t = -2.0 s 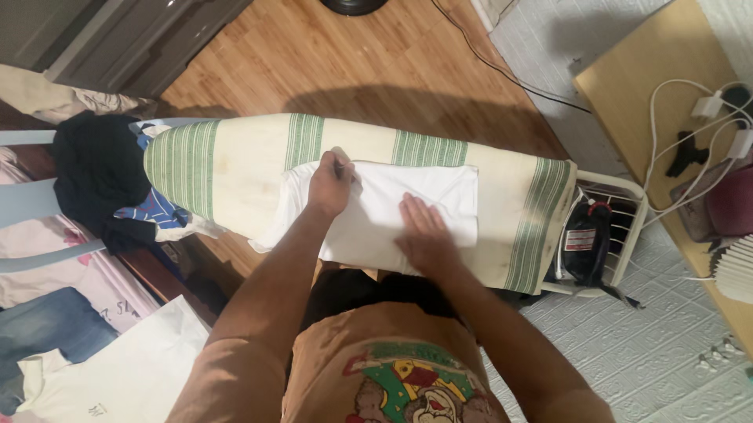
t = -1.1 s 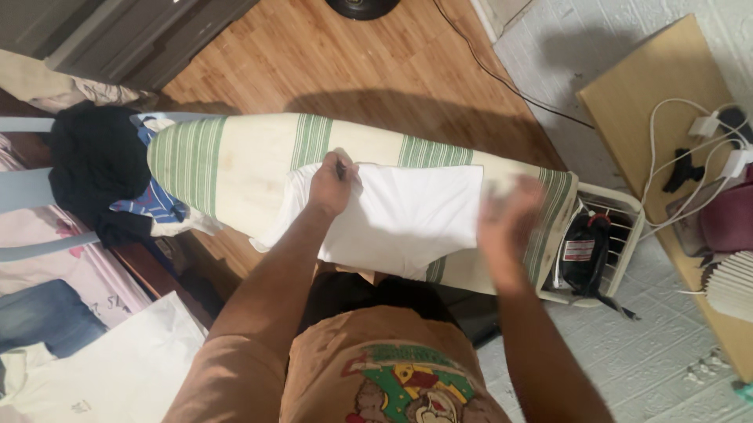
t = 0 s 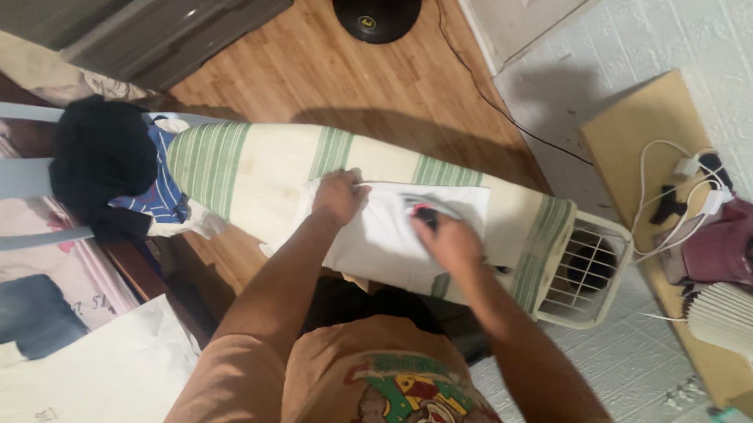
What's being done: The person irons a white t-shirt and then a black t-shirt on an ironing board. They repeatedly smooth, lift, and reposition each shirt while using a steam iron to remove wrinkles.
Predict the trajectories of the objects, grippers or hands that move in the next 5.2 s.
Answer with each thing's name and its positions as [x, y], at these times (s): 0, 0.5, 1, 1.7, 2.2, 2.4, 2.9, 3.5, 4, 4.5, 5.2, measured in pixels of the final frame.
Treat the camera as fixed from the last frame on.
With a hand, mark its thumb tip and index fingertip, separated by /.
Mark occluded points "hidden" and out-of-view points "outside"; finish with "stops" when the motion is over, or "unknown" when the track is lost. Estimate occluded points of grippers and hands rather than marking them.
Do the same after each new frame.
steam iron: [440, 226] [461, 217] [417, 224] [491, 208] [421, 213] [408, 213] [415, 228] [433, 242] [477, 214] [455, 219] [423, 231]
left hand: [369, 188]/[359, 185] [360, 190]/[341, 191] [348, 190]/[341, 192] [343, 189]/[338, 192] [345, 193]/[338, 198] [344, 192]/[338, 197] [344, 192]/[337, 195] [345, 191]/[337, 196] [343, 189]/[338, 193] [343, 191]/[337, 195] [343, 198]/[327, 197]
right hand: [414, 222]/[436, 230] [443, 221]/[464, 219] [405, 213]/[422, 218] [491, 187]/[496, 202] [404, 202]/[423, 208] [393, 197]/[405, 200] [401, 219]/[413, 219] [415, 239]/[433, 239] [477, 190]/[481, 204] [452, 192]/[454, 209] [419, 229]/[426, 230]

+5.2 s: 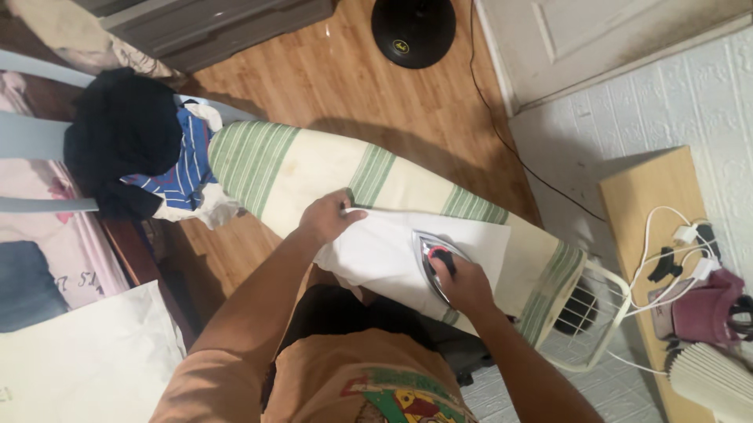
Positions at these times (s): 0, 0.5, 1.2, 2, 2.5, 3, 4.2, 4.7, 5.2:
white t-shirt: [398, 258] [409, 252] [443, 251] [435, 265] [443, 324] [270, 336] [402, 133] [406, 218] [451, 193]
steam iron: [444, 266] [458, 246] [386, 227] [547, 300] [589, 346] [598, 330] stops
left hand: [361, 217]/[344, 214] [353, 212]/[347, 213] [341, 222]/[330, 213] [404, 228]/[404, 211] [394, 300]/[394, 308] [178, 310]/[200, 300] [229, 177]/[235, 167] [300, 224]/[283, 203] [292, 129]/[299, 116]
right hand: [435, 261]/[439, 262] [458, 230]/[461, 231] [362, 232]/[386, 229] [556, 273]/[547, 283] [603, 319]/[593, 329] [405, 304]/[418, 264] [583, 238]/[583, 226] [503, 307]/[502, 302] [604, 254]/[609, 244]

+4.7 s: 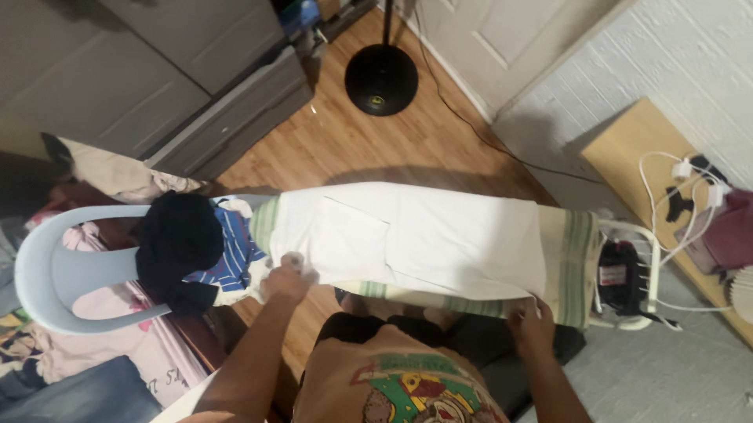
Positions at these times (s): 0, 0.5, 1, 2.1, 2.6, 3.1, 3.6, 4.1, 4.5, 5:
white t-shirt: [406, 241] [424, 202] [412, 243] [412, 239] [401, 243] [393, 240] [392, 238] [396, 219] [400, 227] [403, 213]
steam iron: [620, 278] [620, 278] [620, 278] [620, 278] [592, 274] [591, 277] [470, 261] [368, 229] [403, 237] [376, 222]
left hand: [315, 274]/[297, 261] [276, 193]/[278, 181] [293, 274]/[292, 278] [319, 293]/[304, 291] [289, 287]/[275, 288] [283, 235]/[261, 242] [266, 223]/[267, 223] [301, 233]/[293, 232] [302, 242]/[299, 239] [292, 193]/[298, 192]
right hand: [529, 297]/[529, 293] [597, 212]/[600, 202] [542, 293]/[548, 283] [540, 287]/[541, 291] [564, 283]/[591, 282] [595, 261]/[608, 279] [468, 282]/[489, 278] [368, 254]/[394, 250] [410, 261]/[433, 258] [386, 244]/[413, 243]

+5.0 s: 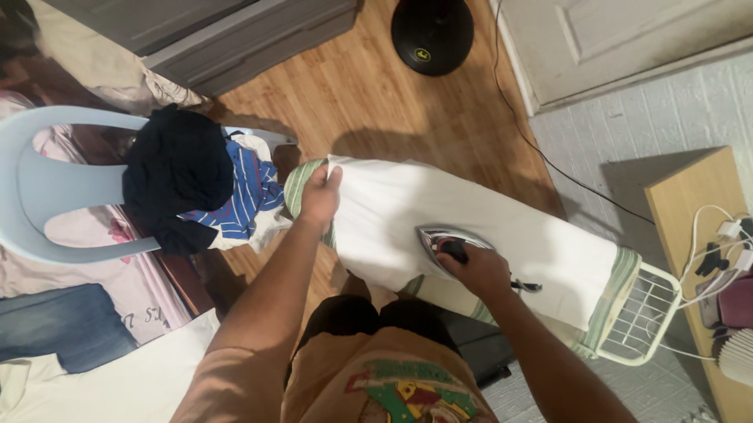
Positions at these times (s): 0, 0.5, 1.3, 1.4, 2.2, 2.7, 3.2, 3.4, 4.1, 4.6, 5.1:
white t-shirt: [459, 223] [475, 249] [445, 236] [443, 234] [426, 230] [425, 230] [423, 229] [430, 229] [444, 224] [460, 229] [483, 251]
steam iron: [459, 253] [385, 207] [578, 307] [591, 317] [559, 300] [532, 314] [535, 279] [540, 292] [479, 262] [459, 252] [378, 200]
left hand: [339, 168]/[345, 166] [329, 203]/[332, 205] [406, 272]/[406, 279] [417, 272]/[417, 282] [385, 264]/[378, 253] [386, 265]/[381, 258] [372, 261]/[379, 262] [372, 260]/[376, 266] [329, 178]/[300, 175] [332, 171]/[335, 168] [326, 200]/[323, 194]
right hand: [437, 257]/[463, 260] [350, 214]/[371, 206] [581, 289]/[581, 301] [593, 296]/[596, 308] [554, 283]/[560, 294] [518, 315]/[537, 314] [526, 262]/[533, 273] [529, 286]/[539, 285] [463, 266]/[481, 263] [445, 256]/[461, 252] [346, 210]/[373, 202]

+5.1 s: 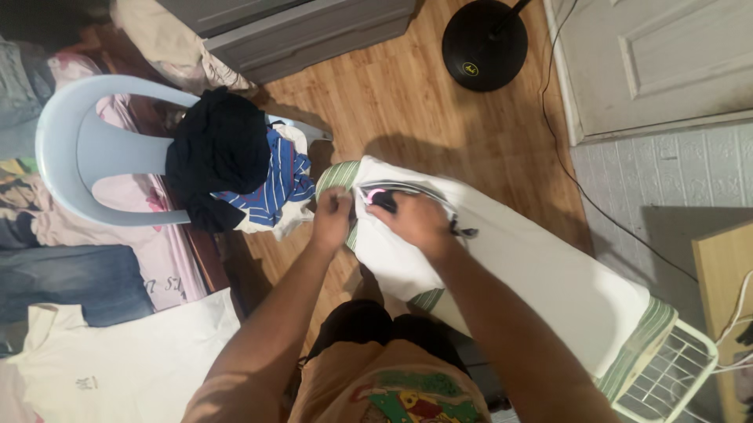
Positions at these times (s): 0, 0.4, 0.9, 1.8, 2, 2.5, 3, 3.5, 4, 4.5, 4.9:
white t-shirt: [500, 270] [468, 257] [461, 256] [481, 286] [480, 290] [476, 264] [495, 279] [489, 194] [452, 228] [451, 253] [436, 253]
steam iron: [402, 204] [457, 228] [606, 350] [625, 380] [644, 370] stops
left hand: [348, 199]/[344, 192] [339, 219]/[336, 214] [344, 216]/[338, 218] [360, 295]/[367, 295] [396, 320]/[407, 334] [386, 242]/[401, 238] [390, 223]/[392, 210] [371, 79]/[373, 44] [438, 311]/[445, 297] [429, 324]/[435, 315] [420, 315]/[424, 304]
right hand: [368, 211]/[395, 206] [445, 222]/[463, 227] [641, 333]/[631, 350] [654, 364]/[649, 382] [567, 345]/[573, 334] [460, 329]/[452, 312] [482, 364]/[498, 345] [499, 230]/[487, 215] [706, 234]/[693, 206] [559, 318]/[559, 319] [556, 322]/[563, 324]

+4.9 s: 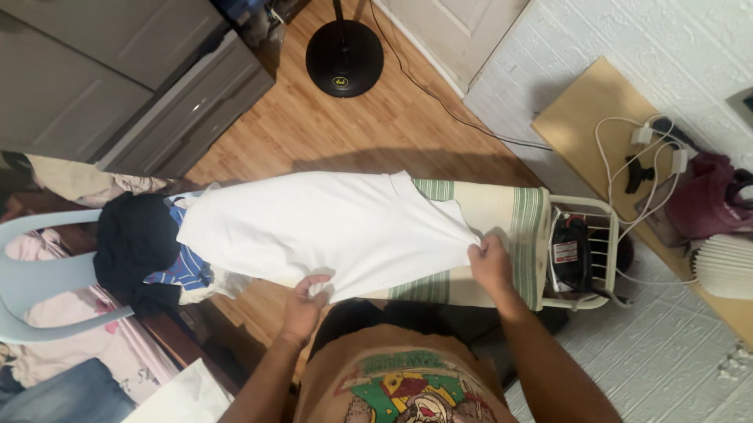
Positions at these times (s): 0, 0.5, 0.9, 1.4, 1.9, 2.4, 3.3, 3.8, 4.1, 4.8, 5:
white t-shirt: [329, 233] [335, 232] [326, 232] [310, 225] [300, 227] [314, 225] [326, 230] [300, 231] [293, 232] [301, 228] [302, 228]
steam iron: [571, 254] [571, 254] [571, 254] [563, 251] [434, 259] [416, 248] [467, 261] [445, 249] [443, 247] [428, 232] [425, 228]
left hand: [330, 290]/[330, 279] [321, 294]/[322, 283] [322, 291]/[323, 280] [298, 276]/[297, 266] [298, 270]/[295, 258] [323, 279]/[322, 263] [327, 267]/[314, 249] [405, 207]/[403, 198] [392, 197]/[389, 189] [332, 283]/[336, 290] [322, 277]/[329, 290]
right hand: [473, 246]/[482, 245] [444, 211]/[449, 196] [465, 192]/[471, 189] [560, 225]/[559, 247] [421, 251]/[434, 262] [408, 223]/[413, 236] [463, 240]/[468, 244] [424, 242]/[443, 247] [419, 233]/[438, 240] [411, 223]/[431, 227] [408, 209]/[422, 215]

